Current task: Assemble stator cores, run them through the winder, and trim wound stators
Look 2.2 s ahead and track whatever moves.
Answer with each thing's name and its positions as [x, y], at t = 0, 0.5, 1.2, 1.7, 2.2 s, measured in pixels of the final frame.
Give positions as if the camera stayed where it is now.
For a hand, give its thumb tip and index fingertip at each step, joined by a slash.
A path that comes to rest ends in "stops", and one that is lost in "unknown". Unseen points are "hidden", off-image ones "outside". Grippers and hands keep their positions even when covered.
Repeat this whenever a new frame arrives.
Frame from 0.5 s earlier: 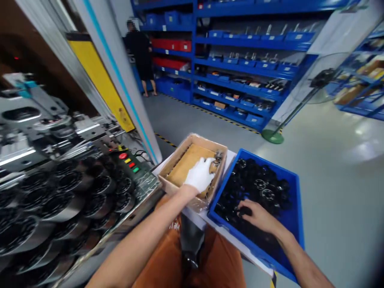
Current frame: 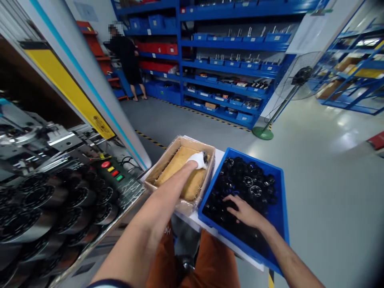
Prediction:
pair of steel stator cores: [205, 158] [193, 187] outside outside [142, 281]
handful of black plastic end caps: [231, 206] [242, 201] outside outside outside
right hand: [224, 207]/[223, 201] [233, 192]/[235, 192] outside [157, 272]/[137, 275] [159, 272]/[150, 261]

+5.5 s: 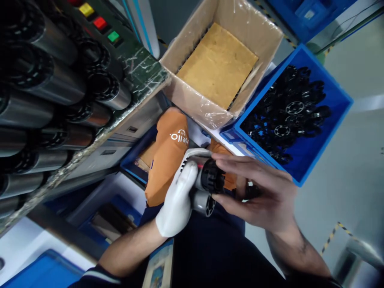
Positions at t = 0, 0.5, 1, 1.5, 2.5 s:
pair of steel stator cores: hidden [198, 182] [198, 182] [189, 173] [179, 182]
handful of black plastic end caps: [249, 189] [240, 192] [233, 190] [234, 190] [192, 198]
right hand: [212, 193]/[216, 164] [210, 195]/[221, 164] [248, 185]/[252, 179] [217, 206]/[239, 187] [192, 211]/[194, 190]

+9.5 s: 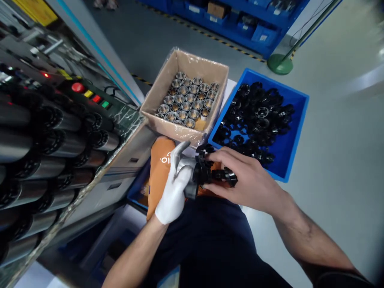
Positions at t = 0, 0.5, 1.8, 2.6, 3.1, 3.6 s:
pair of steel stator cores: [189, 176] [173, 186] [158, 181] [160, 180] [161, 180] [172, 186]
handful of black plastic end caps: [218, 172] [196, 179] [190, 192] [191, 194] [194, 193] [191, 187]
left hand: [187, 165]/[189, 149] [161, 172]/[178, 161] [129, 162]/[160, 156] unknown
right hand: [207, 183]/[205, 166] [176, 195]/[180, 174] [176, 203]/[177, 198] [168, 212]/[175, 187] [178, 197]/[177, 180] [178, 188]/[172, 184]

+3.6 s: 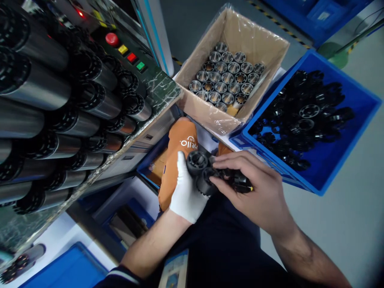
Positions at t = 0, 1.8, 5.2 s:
pair of steel stator cores: [201, 171] [201, 169] outside
left hand: [183, 148]/[208, 153] [185, 148]/[204, 149] outside
right hand: [215, 176]/[214, 171] [250, 190]/[243, 181] unknown

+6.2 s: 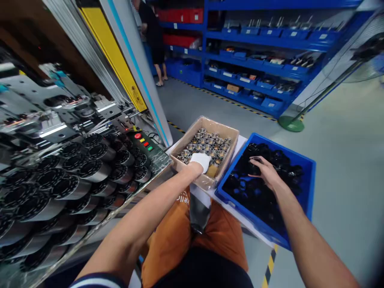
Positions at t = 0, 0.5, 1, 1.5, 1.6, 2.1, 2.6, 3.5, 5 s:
pair of steel stator cores: [205, 165] [210, 157] [188, 217] [170, 232] [173, 234] [167, 230] [171, 232] [176, 234] [168, 223]
handful of black plastic end caps: [255, 168] [251, 169] [233, 197] [196, 225] [196, 224] [206, 225] [201, 233] [199, 235] [200, 240]
left hand: [218, 162]/[214, 156] [212, 156]/[211, 152] [186, 216]/[193, 197] [187, 230]/[177, 214] [187, 231]/[177, 215] [170, 231]/[174, 214] unknown
right hand: [249, 159]/[249, 159] [246, 159]/[245, 160] [232, 198]/[241, 195] [188, 227]/[188, 206] [186, 226]/[185, 212] [195, 239]/[194, 224] [184, 241]/[189, 236] [177, 250]/[184, 223] [188, 245]/[185, 228]

